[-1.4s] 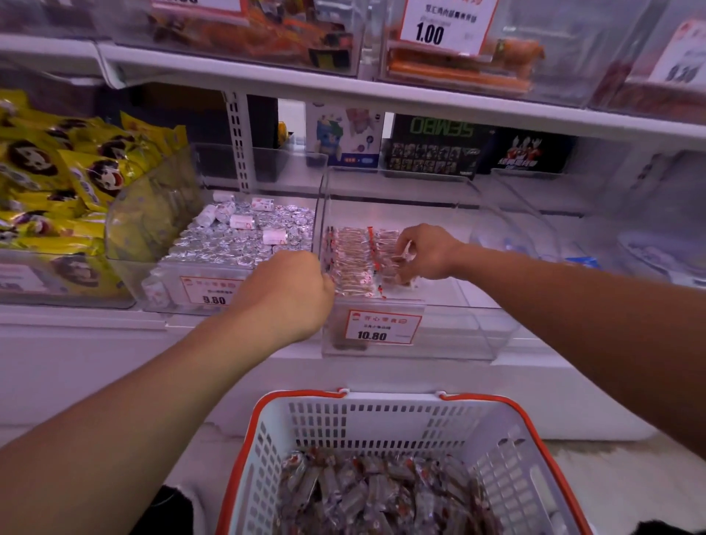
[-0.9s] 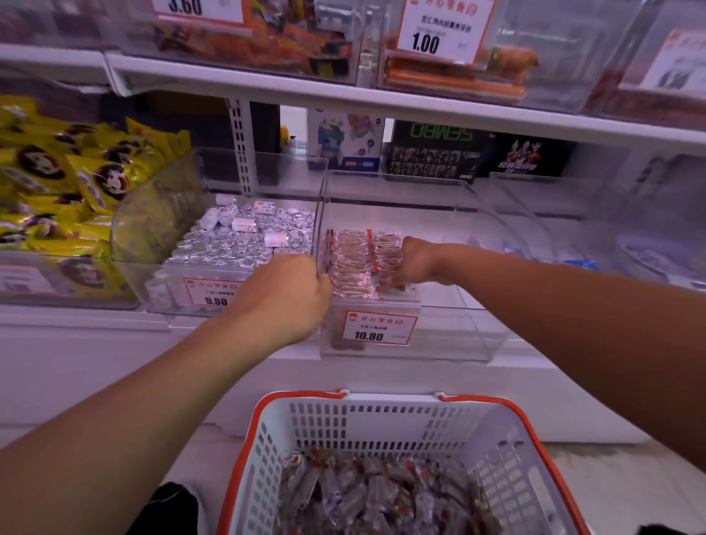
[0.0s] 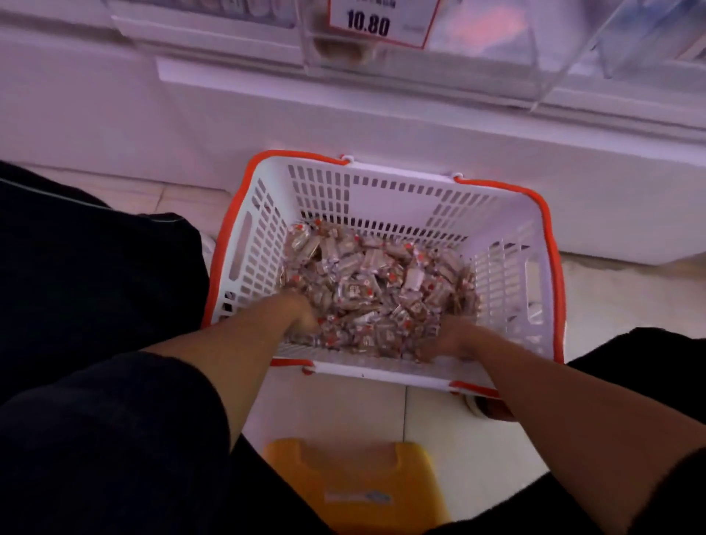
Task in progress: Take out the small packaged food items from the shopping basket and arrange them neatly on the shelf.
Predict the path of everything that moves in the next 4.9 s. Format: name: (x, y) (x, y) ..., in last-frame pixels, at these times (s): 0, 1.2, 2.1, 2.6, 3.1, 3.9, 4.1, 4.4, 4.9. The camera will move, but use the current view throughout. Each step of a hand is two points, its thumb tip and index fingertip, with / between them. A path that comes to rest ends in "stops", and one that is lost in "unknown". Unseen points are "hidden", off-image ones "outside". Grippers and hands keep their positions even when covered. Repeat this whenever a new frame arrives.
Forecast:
bunch of clear-wrapped brown snacks: hidden (370, 294) outside outside outside outside outside outside outside
left hand: (325, 324)/(304, 313) (334, 295)/(344, 284) outside outside outside outside outside outside outside
right hand: (416, 347)/(418, 333) (387, 315)/(397, 309) outside outside outside outside outside (437, 3)/outside outside

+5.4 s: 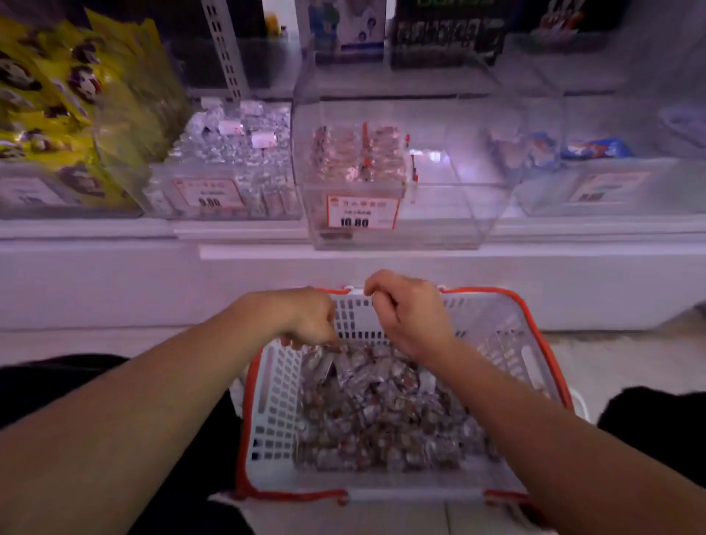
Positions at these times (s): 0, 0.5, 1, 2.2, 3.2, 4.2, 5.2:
bunch of clear-wrapped brown snacks: hidden hidden hidden (383, 416) (392, 362) (428, 181) (433, 188)
left hand: (336, 334)/(320, 341) (379, 458)/(352, 413) (374, 431)/(366, 427) (369, 420)/(366, 417) (386, 375)/(398, 346) (412, 191)/(416, 149) (434, 133)/(421, 167)
right hand: (379, 288)/(369, 288) (413, 461)/(416, 440) (388, 430)/(380, 405) (416, 440)/(419, 438) (406, 370)/(407, 370) (469, 187)/(475, 119) (415, 213)/(424, 165)

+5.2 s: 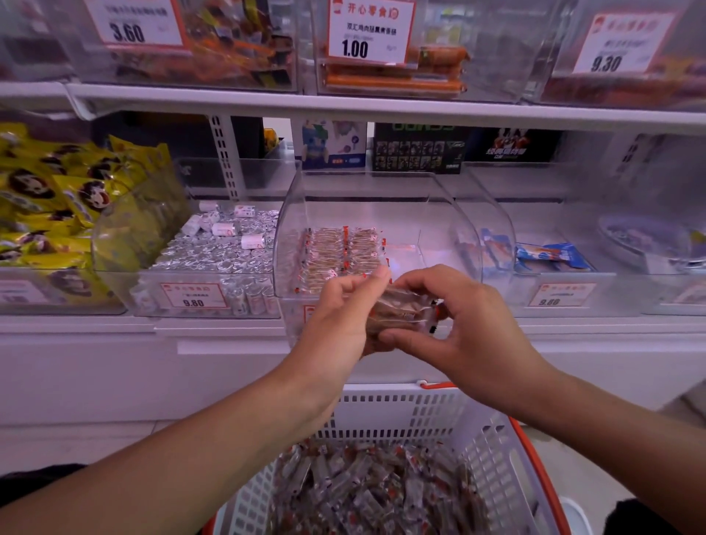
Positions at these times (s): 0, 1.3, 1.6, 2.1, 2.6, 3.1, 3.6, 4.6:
bunch of clear-wrapped brown snacks: (397, 312) (366, 285) (372, 290) hidden hidden hidden hidden hidden
bunch of clear-wrapped brown snacks: hidden hidden hidden hidden hidden outside (363, 502) (392, 351)
left hand: (393, 273)/(388, 288) (309, 252)/(305, 261) (313, 252)/(307, 263) (320, 493)/(306, 487) outside/(328, 531) outside (345, 510)/(350, 508) (391, 346)/(434, 355)
right hand: (382, 336)/(389, 291) (377, 303)/(370, 280) (363, 300)/(361, 281) (398, 494)/(390, 484) outside outside (394, 500)/(376, 484) (402, 355)/(403, 272)

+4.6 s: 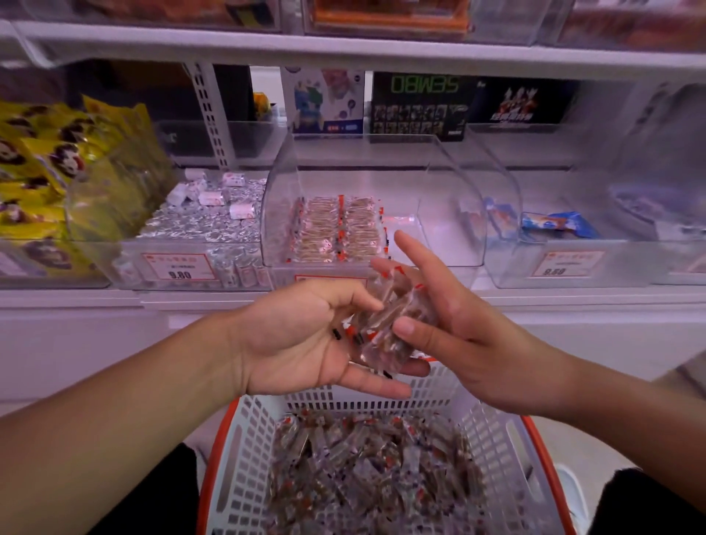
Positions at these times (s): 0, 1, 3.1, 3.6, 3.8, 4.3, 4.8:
bunch of clear-wrapped brown snacks: (388, 322) (391, 226) (371, 307) (377, 296) (377, 296) hidden hidden
left hand: (387, 316)/(432, 325) (345, 169)/(359, 189) (368, 299)/(353, 267) (360, 257)/(342, 252) (352, 418)/(336, 411) outside/(314, 505) outside/(317, 523)
right hand: (398, 325)/(400, 236) (390, 219)/(383, 205) (361, 269)/(387, 263) (394, 240)/(419, 250) (422, 436)/(426, 445) (400, 524)/(428, 455) (400, 505)/(406, 502)

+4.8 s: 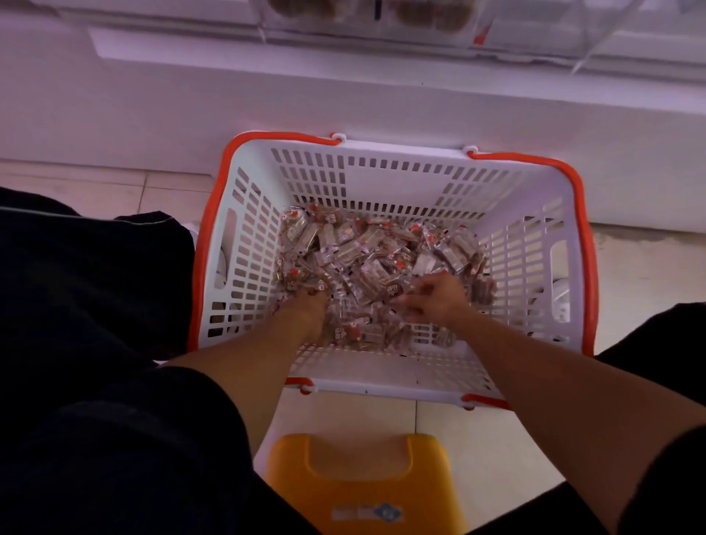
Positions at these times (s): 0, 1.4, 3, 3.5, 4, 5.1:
bunch of clear-wrapped brown snacks: (359, 309) hidden outside outside outside outside

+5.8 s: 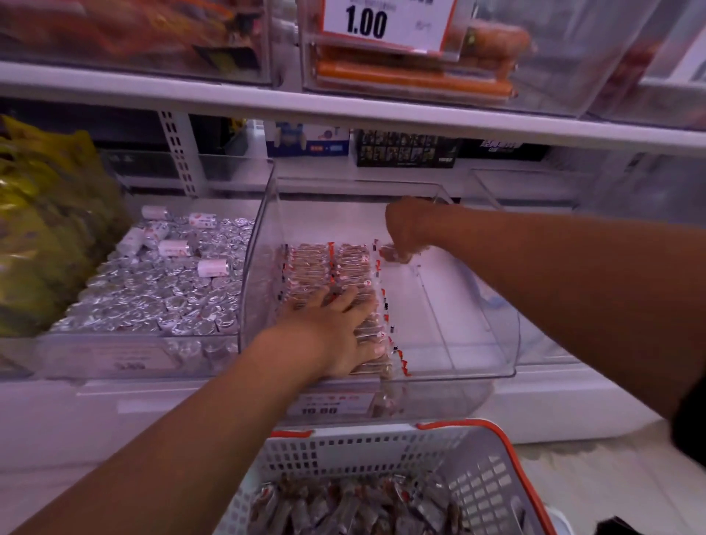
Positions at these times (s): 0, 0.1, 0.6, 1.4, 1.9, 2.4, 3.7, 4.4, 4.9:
bunch of clear-wrapped brown snacks: hidden hidden hidden hidden outside outside (444, 465) (458, 454) (420, 459)
left hand: (383, 343)/(374, 295) (377, 348)/(372, 295) (368, 303)/(351, 324) outside outside outside (400, 471)/(420, 416) (432, 460)/(446, 425) (395, 389)/(408, 366)
right hand: (399, 261)/(408, 240) (407, 262)/(406, 238) (408, 228)/(396, 216) outside outside/(350, 521) outside (454, 463)/(433, 403) (493, 465)/(467, 409) (413, 501)/(446, 447)

